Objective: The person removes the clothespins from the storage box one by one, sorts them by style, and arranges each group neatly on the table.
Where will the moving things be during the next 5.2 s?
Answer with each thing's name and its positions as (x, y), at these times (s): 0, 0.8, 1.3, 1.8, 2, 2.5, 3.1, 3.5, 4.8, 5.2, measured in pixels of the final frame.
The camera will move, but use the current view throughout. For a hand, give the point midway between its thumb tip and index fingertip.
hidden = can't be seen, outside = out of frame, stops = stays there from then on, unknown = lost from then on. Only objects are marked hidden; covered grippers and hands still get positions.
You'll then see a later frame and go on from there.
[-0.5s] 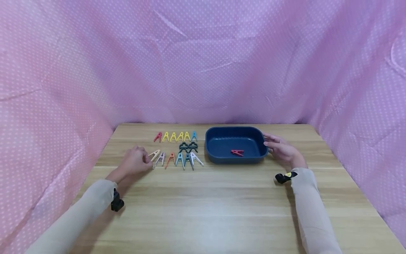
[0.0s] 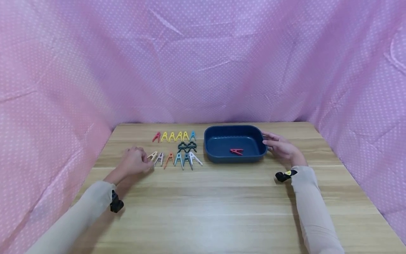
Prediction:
red clothespin: (236, 152) (236, 152) (236, 152) (236, 152) (240, 149) (238, 147) (238, 146) (239, 145) (224, 131) (212, 126)
left hand: (145, 167) (207, 137) (239, 145) (244, 153) (243, 153) (238, 150) (239, 151) (238, 152) (222, 135) (209, 127)

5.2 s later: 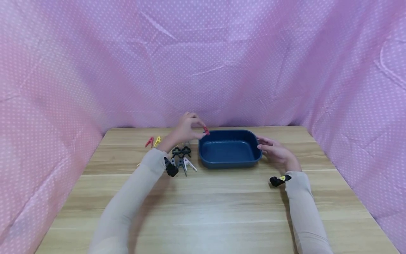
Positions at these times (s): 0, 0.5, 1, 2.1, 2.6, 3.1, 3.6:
red clothespin: (207, 131) (181, 126) (153, 128) (143, 138) (142, 141) stops
left hand: (203, 132) (176, 129) (146, 130) (136, 140) (135, 143) (134, 146) (135, 147)

